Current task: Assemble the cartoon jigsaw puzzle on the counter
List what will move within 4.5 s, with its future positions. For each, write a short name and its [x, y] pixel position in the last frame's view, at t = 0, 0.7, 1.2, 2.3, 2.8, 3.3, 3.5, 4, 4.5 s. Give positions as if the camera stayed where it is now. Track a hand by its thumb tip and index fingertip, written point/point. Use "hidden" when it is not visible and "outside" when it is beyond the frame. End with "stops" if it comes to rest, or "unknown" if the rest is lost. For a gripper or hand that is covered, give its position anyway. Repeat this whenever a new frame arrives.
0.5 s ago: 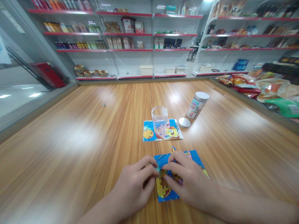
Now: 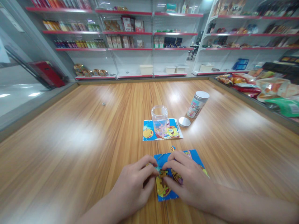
left hand: [152, 175]/[158, 178] [152, 175]/[158, 178] [158, 176]/[163, 174] [158, 174]/[160, 166] [159, 171]/[160, 163] [153, 175]/[161, 173] [153, 176]/[159, 177] stops
right hand: [169, 176]/[165, 174] [168, 176]/[165, 172] [167, 169]/[168, 175] [168, 179]/[162, 174] [169, 178]/[163, 173] [168, 178]/[164, 172] [168, 177]/[165, 173] [174, 171]/[169, 170] [175, 173]/[171, 171]

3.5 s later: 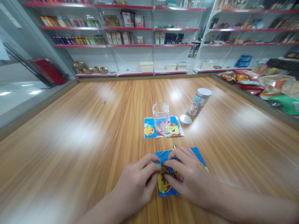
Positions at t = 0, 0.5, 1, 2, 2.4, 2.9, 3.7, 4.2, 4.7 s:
teal and yellow jigsaw piece: [159, 165] [160, 166] [159, 165] [160, 166] [159, 165] [159, 165] [158, 165] [157, 165] [150, 163]
left hand: [154, 173]/[160, 174] [154, 173]/[160, 174] [153, 173]/[159, 174] [163, 190]/[163, 176] [164, 191]/[166, 172] [164, 191]/[166, 173] [164, 190]/[164, 174] [164, 191]/[164, 176] [143, 159]/[144, 155]
right hand: [169, 173]/[166, 170] [175, 168]/[170, 167] [176, 170]/[172, 168] [178, 169]/[172, 170] [175, 174]/[172, 174] [173, 176]/[170, 178] [171, 176]/[170, 178] [179, 179]/[173, 185] [180, 173]/[174, 179]

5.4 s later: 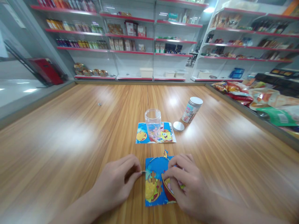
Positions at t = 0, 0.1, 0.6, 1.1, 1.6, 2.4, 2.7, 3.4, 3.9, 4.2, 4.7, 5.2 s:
partly assembled blue cartoon jigsaw puzzle: [171, 179] [171, 179] [171, 179] [171, 179] [171, 179] [171, 179] [171, 179] [171, 179] [171, 179] [171, 179] [170, 179] [166, 171]
teal and yellow jigsaw piece: [145, 172] [145, 172] [153, 175] [152, 176] [152, 178] [153, 177] [154, 177] [153, 177] [153, 177] [153, 177] hidden hidden
left hand: [137, 171]/[137, 174] [139, 173]/[139, 176] [150, 180]/[152, 178] [139, 185]/[153, 185] [141, 186]/[155, 182] [143, 186]/[156, 183] [142, 186]/[156, 183] [141, 187]/[155, 184] [142, 188]/[157, 183] [143, 189]/[156, 182] [150, 202]/[162, 179] [147, 192]/[160, 172]
right hand: [173, 174]/[167, 180] [171, 174]/[166, 179] [162, 178]/[157, 181] [167, 184]/[158, 188] [168, 182]/[158, 185] [168, 182]/[159, 185] [169, 183]/[159, 185] [172, 170]/[163, 160] [170, 168]/[162, 163] [171, 167]/[162, 160] [176, 161]/[167, 158] [169, 169]/[160, 162]

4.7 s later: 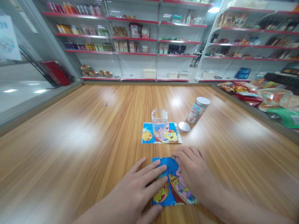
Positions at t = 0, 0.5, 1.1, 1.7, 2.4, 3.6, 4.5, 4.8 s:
partly assembled blue cartoon jigsaw puzzle: [177, 180] [173, 171] stops
left hand: [156, 203]/[169, 180] [153, 193]/[166, 172] [153, 195]/[164, 174] [152, 195]/[164, 175] [154, 194]/[162, 179] stops
right hand: [182, 162]/[173, 158] [176, 170]/[167, 163] [173, 180]/[166, 184] [173, 183]/[166, 188] [169, 181]/[171, 188] [176, 182]/[168, 182] [177, 189]/[167, 196] [178, 188]/[172, 199]

